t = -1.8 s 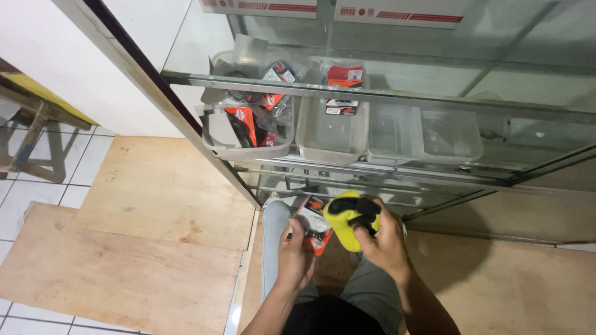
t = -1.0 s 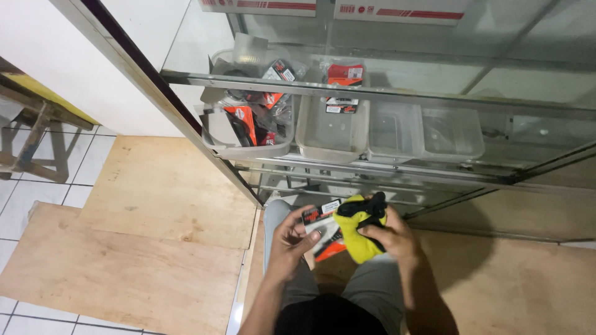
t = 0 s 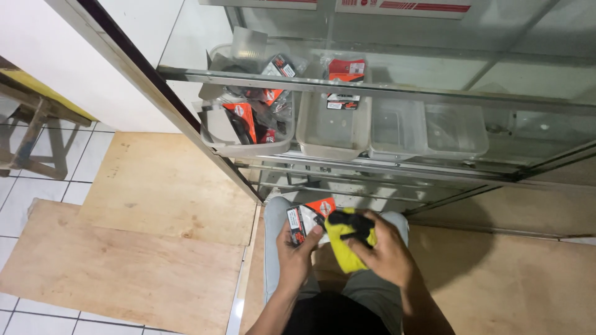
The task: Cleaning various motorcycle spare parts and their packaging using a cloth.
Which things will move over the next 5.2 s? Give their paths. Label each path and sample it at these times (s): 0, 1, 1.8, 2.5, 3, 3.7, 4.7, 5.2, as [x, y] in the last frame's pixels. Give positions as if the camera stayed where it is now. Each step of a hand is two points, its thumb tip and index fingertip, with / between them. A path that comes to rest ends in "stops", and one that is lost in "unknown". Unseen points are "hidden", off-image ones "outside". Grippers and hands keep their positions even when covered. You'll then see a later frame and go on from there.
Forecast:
yellow and black cloth: [350, 237] [337, 241] [351, 230] [357, 242] [345, 263] [343, 244] [393, 238] [396, 239]
small orange and white spare part packet: [312, 221] [309, 218] [310, 221] [316, 222] [294, 211] [322, 253] [343, 97] [347, 98]
left hand: [320, 230]/[315, 222] [313, 227]/[313, 215] [318, 230]/[320, 219] [321, 228]/[313, 216] [292, 213]/[291, 199] [334, 267]/[337, 240] [340, 91]/[344, 84] [337, 102]/[330, 69]
right hand: [348, 239]/[347, 214] [337, 244]/[340, 220] [346, 235]/[349, 211] [354, 251]/[359, 219] [349, 270]/[350, 239] [345, 251]/[341, 230] [393, 253]/[403, 227] [394, 252]/[404, 226]

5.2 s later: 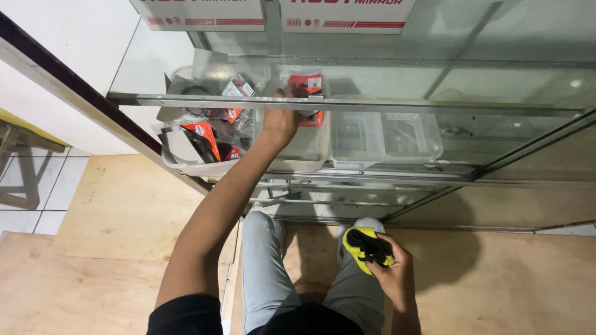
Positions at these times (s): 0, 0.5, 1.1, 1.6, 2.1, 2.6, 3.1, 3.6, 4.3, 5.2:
yellow and black cloth: [367, 248] [365, 248] [358, 250] [353, 252] [346, 255] [342, 257] [342, 258] [365, 240] [332, 230] [334, 227]
orange and white package with round black cap: [201, 141] [201, 141] [207, 138] [213, 135] [224, 134] [214, 156] [249, 197] [294, 227] [288, 221] [296, 225]
left hand: [302, 115]/[291, 84] [303, 120]/[291, 87] [206, 132]/[204, 122] [222, 149]/[224, 128] [218, 128]/[199, 121] [226, 161]/[219, 162] [225, 204]/[230, 203] [270, 222]/[284, 208] [262, 216]/[276, 197] [268, 217]/[289, 198]
right hand: [366, 262]/[373, 236] [364, 262]/[371, 237] [361, 265]/[365, 238] [355, 267]/[359, 239] [347, 269]/[349, 242] [342, 270]/[344, 244] [344, 271]/[346, 244] [363, 250]/[365, 233] [325, 235]/[321, 235] [334, 237]/[326, 239]

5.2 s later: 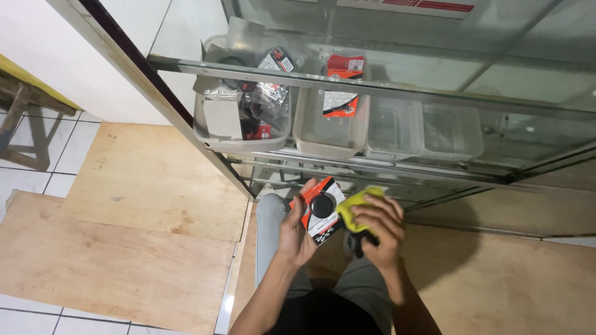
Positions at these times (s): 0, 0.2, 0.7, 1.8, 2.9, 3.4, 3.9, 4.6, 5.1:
yellow and black cloth: [359, 214] [329, 239] [328, 246] [343, 231] [340, 231] [350, 228] [346, 242] [347, 242] [344, 247]
orange and white package with round black cap: [322, 208] [325, 205] [327, 206] [324, 208] [323, 208] [323, 223] [322, 231] stops
left hand: [297, 198]/[317, 181] [304, 199]/[327, 196] [301, 200]/[326, 200] [299, 195]/[328, 198] [296, 194]/[323, 196] [307, 199]/[319, 211] [308, 210]/[320, 221] [308, 209]/[317, 223] [309, 207]/[320, 219]
right hand: [358, 224]/[351, 225] [331, 263]/[327, 251] [329, 282]/[321, 259] [338, 254]/[334, 246] [341, 255]/[335, 244] [358, 265]/[349, 248] [346, 265]/[347, 261] [342, 266]/[344, 265] [338, 269]/[341, 268]

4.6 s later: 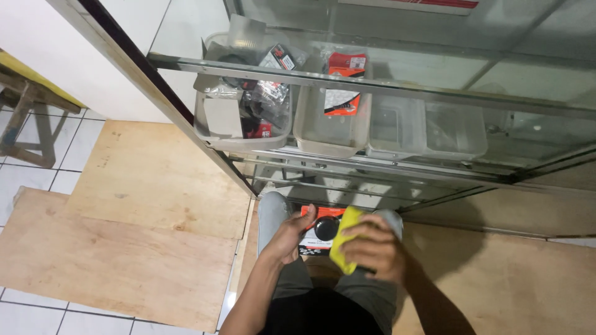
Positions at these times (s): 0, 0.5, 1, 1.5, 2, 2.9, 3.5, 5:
yellow and black cloth: [348, 240] [345, 245] [339, 252] [338, 258] [335, 267] [358, 228] [367, 230] [336, 251]
orange and white package with round black cap: [325, 230] [326, 226] [324, 225] [326, 226] [328, 228] [327, 222] [320, 217] [315, 211]
left hand: [310, 207]/[319, 221] [310, 205]/[322, 217] [306, 204]/[319, 217] [310, 203]/[322, 219] [310, 205]/[322, 217] [309, 203]/[323, 210] [293, 201]/[311, 185] [305, 214]/[312, 207]
right hand: [343, 264]/[345, 263] [339, 267]/[342, 266] [334, 274]/[334, 270] [331, 278]/[333, 275] [329, 285]/[332, 286] [355, 247]/[347, 245] [368, 237]/[366, 217] [336, 271]/[333, 269]

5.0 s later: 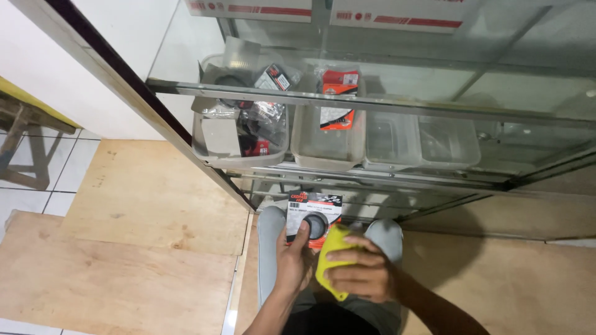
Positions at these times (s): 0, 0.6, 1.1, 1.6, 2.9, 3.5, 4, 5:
yellow and black cloth: [336, 262] [353, 241] [353, 228] [335, 252] [330, 243] [351, 207] [349, 216] [356, 230]
orange and white package with round black cap: [314, 221] [321, 228] [319, 223] [315, 218] [326, 220] [329, 230] [320, 224] [319, 226]
left hand: [304, 225]/[311, 218] [314, 233]/[319, 223] [311, 231]/[316, 218] [308, 229]/[311, 215] [300, 227]/[317, 226] [302, 230]/[324, 219] [294, 225]/[320, 215] [291, 225]/[317, 217]
right hand: [336, 281]/[334, 280] [361, 263]/[350, 261] [358, 245]/[345, 234] [341, 258]/[333, 242] [331, 266]/[322, 253] [356, 217]/[344, 211] [353, 233]/[343, 224] [353, 256]/[348, 247]

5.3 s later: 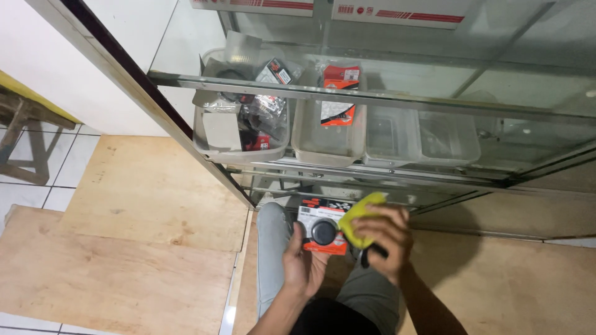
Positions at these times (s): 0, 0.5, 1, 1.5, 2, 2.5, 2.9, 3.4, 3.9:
yellow and black cloth: [361, 221] [354, 209] [337, 201] [336, 221] [341, 233] [348, 227] [349, 228] [345, 214] [343, 212]
orange and white package with round black cap: [323, 226] [335, 227] [325, 218] [316, 197] [327, 199] [326, 200] [324, 205] [335, 223] [335, 229]
left hand: [295, 224]/[321, 216] [307, 224]/[326, 217] [296, 214]/[327, 208] [293, 204]/[314, 195] [299, 203]/[327, 195] [300, 210]/[328, 202] [299, 209]/[321, 203] [331, 225]/[338, 217] [324, 225]/[333, 217]
right hand: [365, 245]/[355, 236] [358, 224]/[345, 217] [333, 215]/[328, 211] [342, 232]/[332, 232] [343, 249]/[332, 245] [350, 247]/[341, 241] [352, 242]/[343, 241] [349, 226]/[340, 219] [347, 213]/[340, 208]

